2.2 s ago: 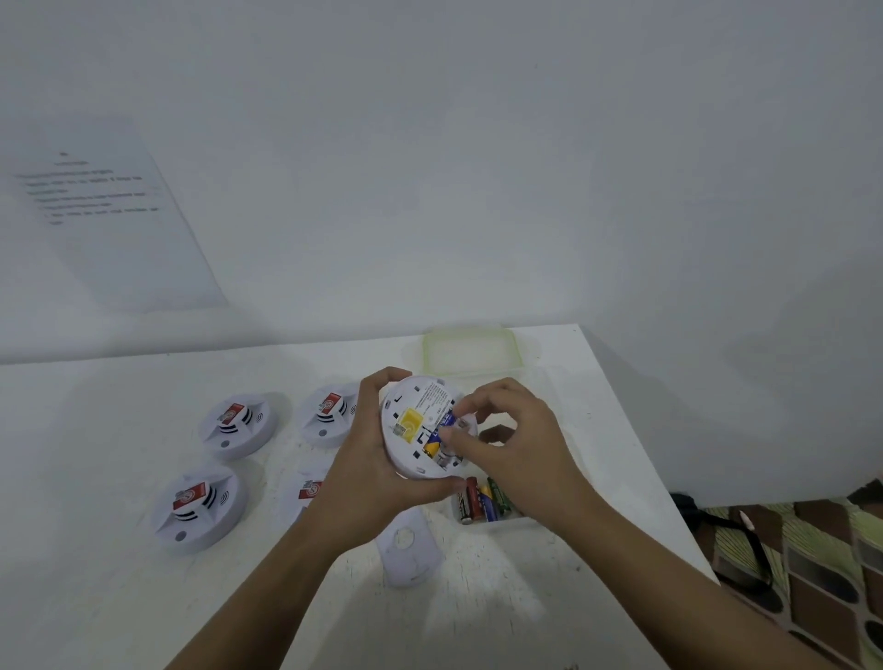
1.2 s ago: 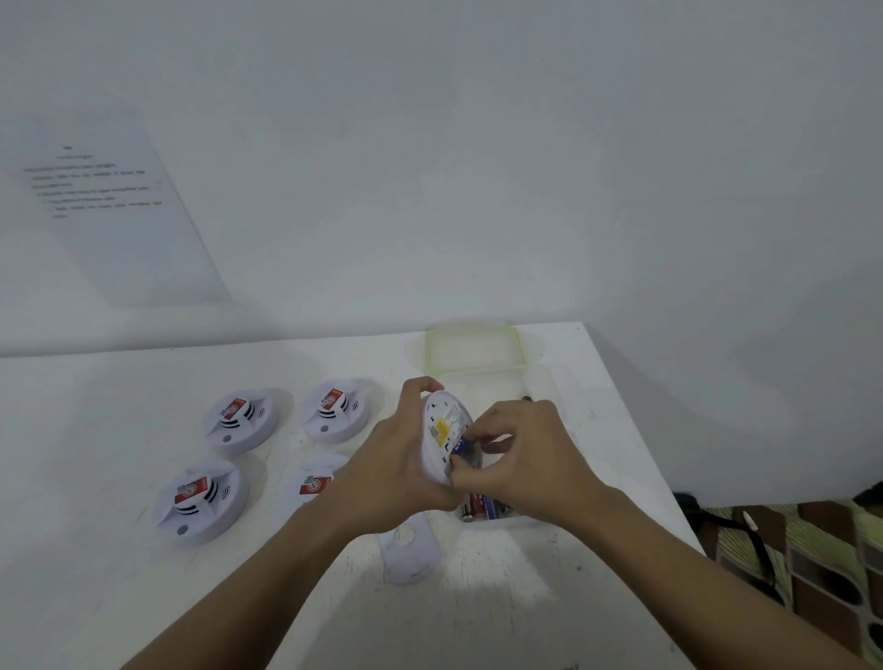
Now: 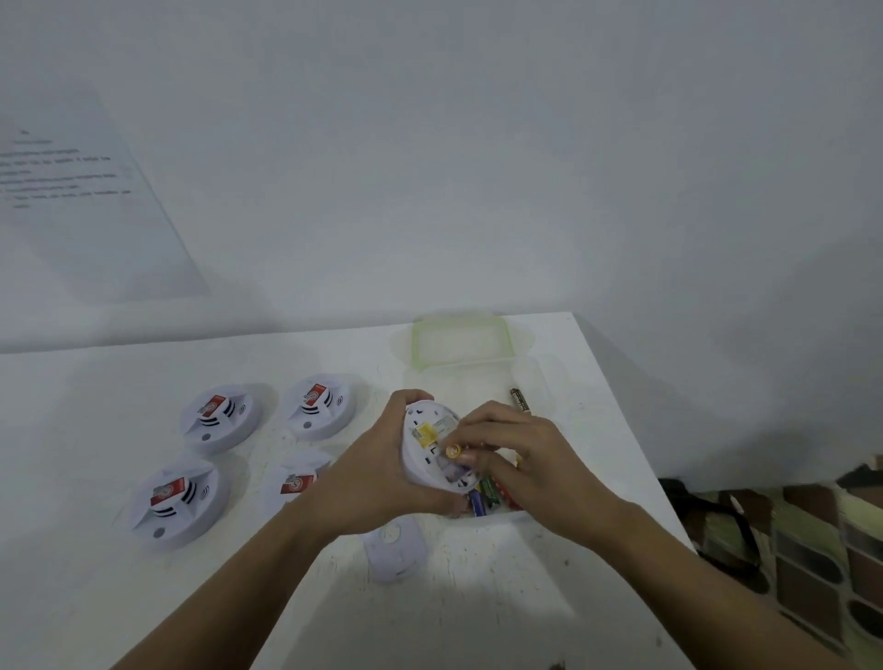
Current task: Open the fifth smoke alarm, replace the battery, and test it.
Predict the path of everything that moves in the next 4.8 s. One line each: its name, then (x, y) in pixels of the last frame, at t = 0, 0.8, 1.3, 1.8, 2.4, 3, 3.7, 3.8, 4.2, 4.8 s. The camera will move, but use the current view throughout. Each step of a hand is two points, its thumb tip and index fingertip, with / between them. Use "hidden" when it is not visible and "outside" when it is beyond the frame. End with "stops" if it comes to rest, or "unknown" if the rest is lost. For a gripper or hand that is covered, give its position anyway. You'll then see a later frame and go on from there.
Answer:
white round smoke alarm: (437, 445) (393, 416) (390, 389) (388, 391) (390, 408) (387, 385) (376, 389) (379, 386) (390, 386) (389, 407)
blue and yellow AA battery: (455, 450) hidden hidden hidden hidden hidden (460, 423) (449, 400) (438, 362) (413, 414)
black AA battery: (520, 401) (520, 401) (483, 378) (441, 353) (411, 420) (402, 393) (388, 390) (391, 388) (406, 391) hidden
left hand: (462, 504)/(441, 409) (419, 475)/(389, 376) (419, 438)/(388, 351) (418, 441)/(380, 348) (429, 459)/(383, 366) (420, 438)/(378, 343) (407, 436)/(371, 352) (410, 435)/(373, 350) (425, 438)/(380, 348) (425, 459)/(385, 371)
right hand: (464, 447)/(447, 439) (496, 387)/(497, 397) (519, 390)/(515, 390) (457, 353)/(455, 339) (421, 410)/(421, 402) (462, 378)/(457, 392) (457, 412)/(455, 418) (454, 390)/(449, 396) (452, 362)/(427, 337) (405, 421)/(406, 409)

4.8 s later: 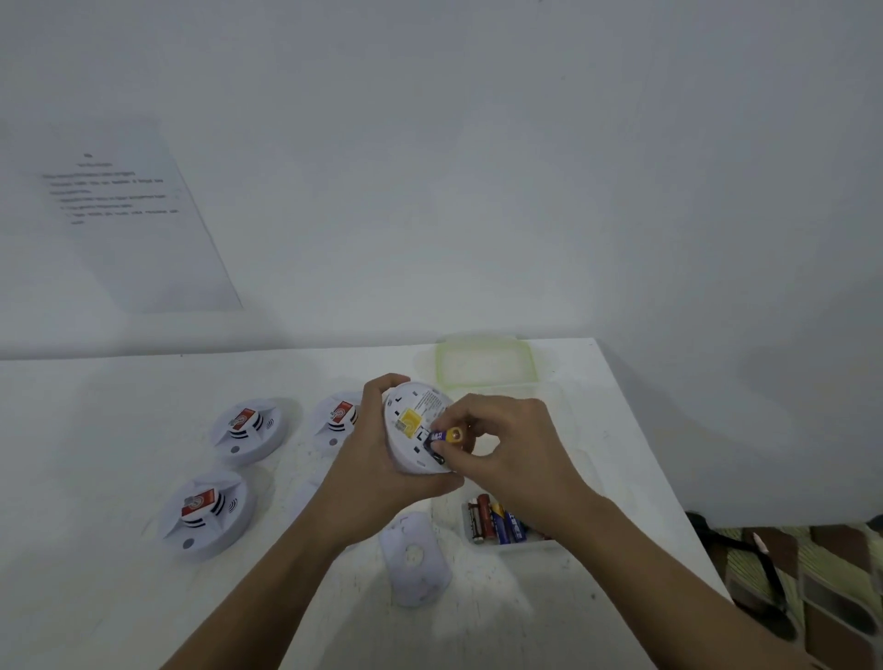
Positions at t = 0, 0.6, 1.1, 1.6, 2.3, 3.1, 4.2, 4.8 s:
white round smoke alarm: (421, 428) (423, 429) (415, 427) (308, 474) (268, 493) (303, 436) (306, 411) (306, 414)
blue and yellow AA battery: (446, 437) (435, 440) (430, 433) (322, 479) (281, 497) hidden hidden hidden
black AA battery: hidden hidden hidden (329, 492) (289, 511) hidden hidden hidden
white alarm back plate: (414, 558) (414, 558) (414, 558) (414, 558) (404, 553) (300, 436) (302, 409) (300, 412)
left hand: (455, 482)/(417, 393) (453, 485)/(423, 387) (438, 486)/(413, 379) (342, 538)/(303, 424) (295, 558)/(261, 438) (336, 489)/(304, 390) (346, 459)/(296, 364) (348, 459)/(298, 363)
right hand: (437, 443)/(439, 431) (435, 450)/(424, 433) (416, 448)/(447, 424) (388, 451)/(390, 451) (386, 559)/(384, 509) (279, 455)/(293, 407) (278, 420)/(308, 370) (268, 413)/(293, 371)

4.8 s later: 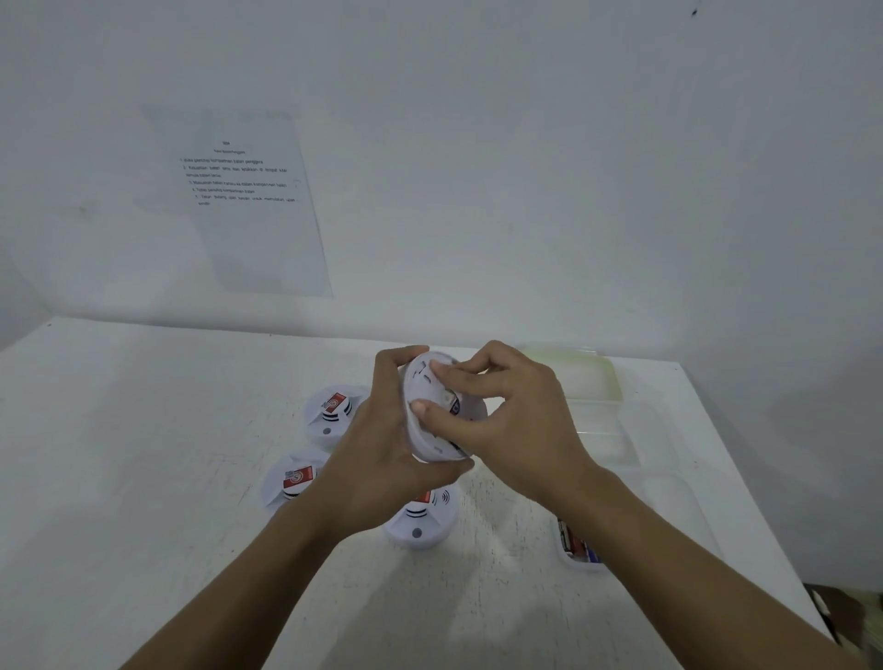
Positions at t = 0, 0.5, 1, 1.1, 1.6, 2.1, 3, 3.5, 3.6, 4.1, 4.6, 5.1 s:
white round smoke alarm: (441, 406) (445, 395) (432, 401) (431, 401) (386, 402) (312, 365) (194, 381) (129, 361) (123, 361) (124, 368) (130, 382) (137, 384)
left hand: (477, 456)/(432, 356) (484, 439)/(437, 348) (469, 457)/(436, 355) (469, 455)/(432, 356) (420, 457)/(386, 361) (315, 410)/(306, 336) (214, 421)/(212, 355) (148, 400)/(154, 340) (142, 400)/(150, 337) (140, 406)/(151, 345) (147, 416)/(159, 358) (152, 418)/(161, 361)
right hand: (418, 402)/(428, 364) (421, 385)/(442, 353) (443, 391)/(442, 371) (448, 384)/(427, 375) (422, 378)/(393, 375) (353, 386)/(359, 336) (231, 425)/(238, 349) (171, 403)/(190, 336) (165, 404)/(185, 336) (175, 407)/(187, 343) (173, 417)/(185, 355) (175, 418)/(191, 358)

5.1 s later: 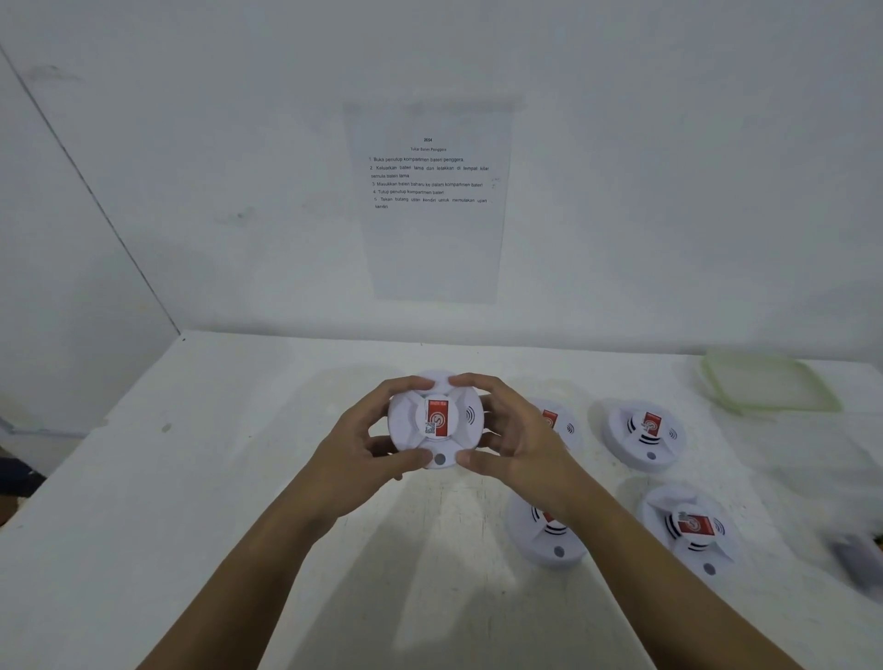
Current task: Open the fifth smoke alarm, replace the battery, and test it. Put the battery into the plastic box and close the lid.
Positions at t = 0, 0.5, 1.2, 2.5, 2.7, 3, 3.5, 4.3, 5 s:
white round smoke alarm: (436, 420) (441, 409) (441, 424) (435, 456) (436, 456) (435, 455) stops
left hand: (436, 455)/(433, 391) (439, 442)/(437, 380) (437, 455)/(431, 392) (427, 464)/(429, 419) (427, 465)/(426, 423) (430, 465)/(427, 416) (633, 418)/(639, 423) (750, 374)/(720, 359) (731, 381)/(712, 366)
right hand: (451, 453)/(454, 385) (457, 441)/(459, 375) (454, 452)/(454, 394) (451, 468)/(440, 446) (451, 468)/(442, 436) (472, 443)/(473, 414) (727, 394)/(733, 398) (856, 372)/(854, 362) (818, 386)/(819, 372)

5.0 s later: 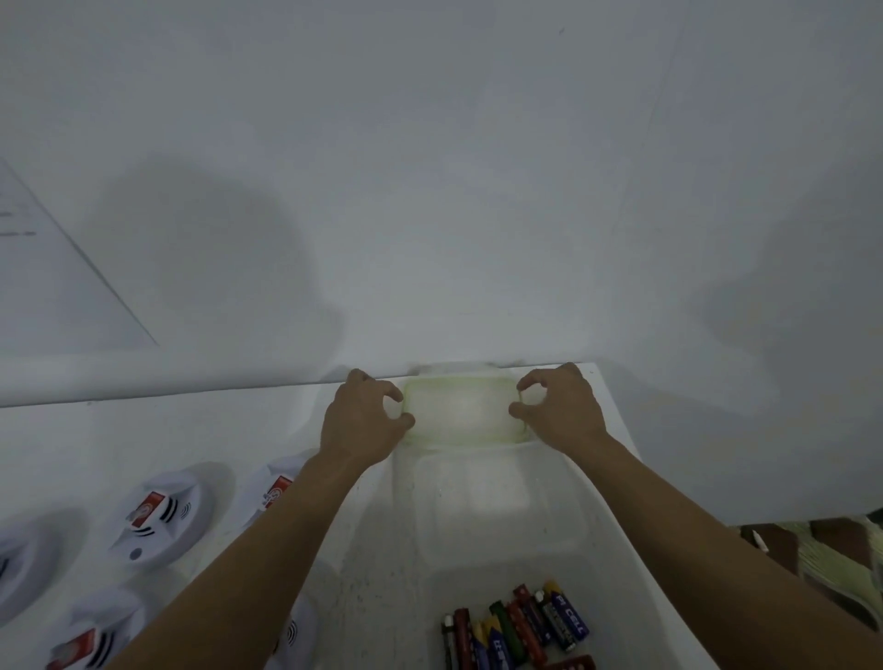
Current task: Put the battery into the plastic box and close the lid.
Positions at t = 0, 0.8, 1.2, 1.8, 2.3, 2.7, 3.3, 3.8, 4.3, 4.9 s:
clear green-rimmed lid: (464, 409) (470, 386) (485, 486) (493, 502) (491, 492) (491, 492) (491, 492) (490, 493) (492, 500) (490, 501)
left hand: (412, 415)/(401, 396) (384, 403)/(385, 367) (389, 508)/(412, 500) (438, 520)/(427, 475) (433, 531)/(401, 468) (431, 593)/(393, 520) (444, 474)/(418, 434) (454, 486)/(424, 435) (484, 493)/(470, 446) (465, 475)/(445, 439)
right hand: (506, 408)/(518, 387) (551, 385)/(556, 373) (568, 502)/(570, 490) (546, 494)/(563, 446) (552, 492)/(575, 448) (572, 540)/(595, 498) (557, 461)/(574, 425) (539, 480)/(536, 434) (507, 580)/(503, 451) (507, 523)/(510, 438)

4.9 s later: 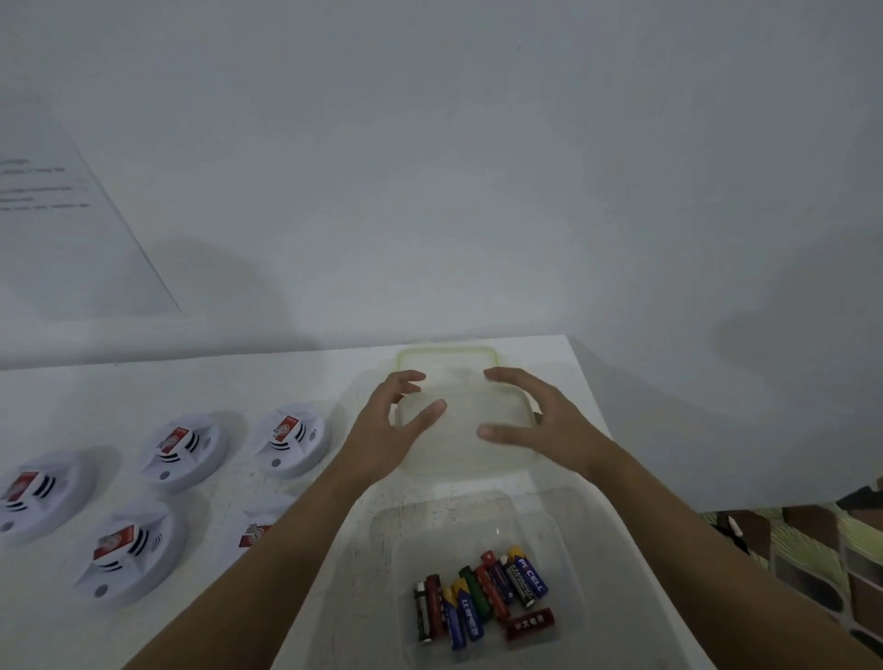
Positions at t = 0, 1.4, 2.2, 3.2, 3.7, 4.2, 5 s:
clear green-rimmed lid: (448, 366) (427, 368) (472, 578) (480, 569) (478, 577) (484, 580) (478, 545)
clear plastic box of batteries: (484, 583) (484, 583) (484, 583) (484, 583) (484, 583) (483, 582) (480, 555)
left hand: (443, 403)/(428, 378) (345, 384)/(353, 366) (433, 629)/(413, 558) (443, 576)/(431, 529) (463, 594)/(453, 540) (488, 667)/(474, 573) (444, 512)/(388, 451)
right hand: (475, 433)/(481, 375) (524, 359)/(508, 356) (574, 556)/(540, 521) (524, 542)/(517, 505) (509, 554)/(503, 511) (507, 668)/(500, 545) (518, 497)/(558, 443)

